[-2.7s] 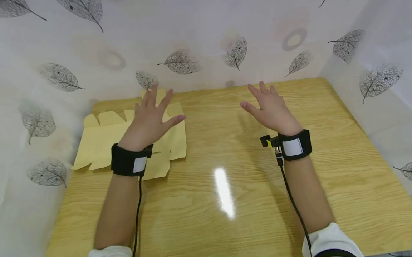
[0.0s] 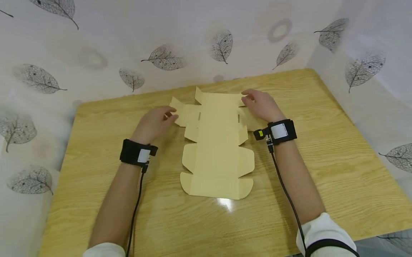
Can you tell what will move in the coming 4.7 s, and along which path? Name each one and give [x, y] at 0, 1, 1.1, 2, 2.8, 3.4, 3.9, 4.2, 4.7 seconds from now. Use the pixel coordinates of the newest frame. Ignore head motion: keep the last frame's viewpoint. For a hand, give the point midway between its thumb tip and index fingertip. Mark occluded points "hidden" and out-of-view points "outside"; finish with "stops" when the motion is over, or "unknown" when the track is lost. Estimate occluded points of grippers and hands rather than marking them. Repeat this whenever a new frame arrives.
yellow cardboard folding box: [218, 137] [211, 136] [210, 134] [215, 127] [216, 132] stops
left hand: [175, 114] [164, 104] [161, 103] [164, 110] [169, 110] [172, 104] [192, 120] [196, 120] [186, 117]
right hand: [242, 96] [250, 96] [251, 94] [257, 85] [214, 100] [211, 107] stops

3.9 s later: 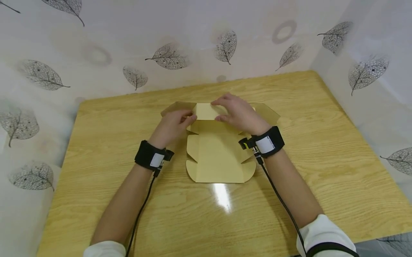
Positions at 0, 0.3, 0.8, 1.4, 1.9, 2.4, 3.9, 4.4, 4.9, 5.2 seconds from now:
yellow cardboard folding box: [218, 132] [217, 131] [218, 131] [217, 130] [217, 131] [216, 131] [220, 127] [208, 135] [200, 140] [203, 137]
left hand: [195, 119] [199, 119] [189, 116] [192, 111] [178, 98] [185, 117] [201, 125] [192, 119] [181, 118] [188, 113]
right hand: [214, 111] [213, 113] [214, 110] [212, 111] [212, 111] [212, 110] [214, 107] [201, 116] [196, 119] [198, 115]

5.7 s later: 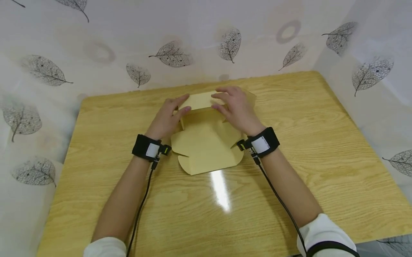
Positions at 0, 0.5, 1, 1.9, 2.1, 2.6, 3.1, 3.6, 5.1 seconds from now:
right hand: [212, 101] [221, 101] [221, 102] [221, 103] [219, 105] [220, 105] [229, 94] [233, 101] [217, 105]

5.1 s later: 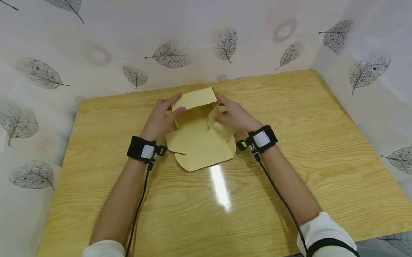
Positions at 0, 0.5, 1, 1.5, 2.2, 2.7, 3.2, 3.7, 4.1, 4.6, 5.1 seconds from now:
yellow cardboard folding box: [199, 124] [209, 132] [208, 132] [208, 132] [217, 102] [214, 84] [211, 101] [209, 103] [209, 108] [205, 111] [206, 106]
left hand: [184, 101] [194, 108] [195, 107] [188, 110] [190, 96] [187, 89] [190, 109] [181, 104] [184, 98] stops
right hand: [215, 105] [221, 105] [223, 108] [220, 106] [190, 111] [208, 102] [226, 107] [224, 109] [228, 116] [223, 118] [246, 87]

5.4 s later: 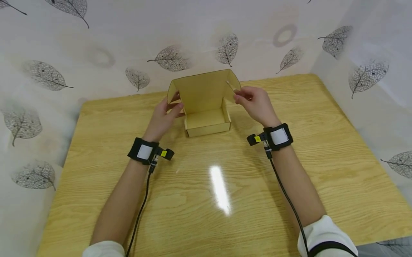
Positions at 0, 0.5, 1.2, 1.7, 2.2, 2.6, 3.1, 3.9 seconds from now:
left hand: [181, 97] [180, 96] [188, 102] [187, 114] [187, 115] [186, 115] [181, 99] [181, 100]
right hand: [234, 96] [225, 96] [225, 97] [221, 112] [223, 113] [223, 111] [226, 94] [230, 92]

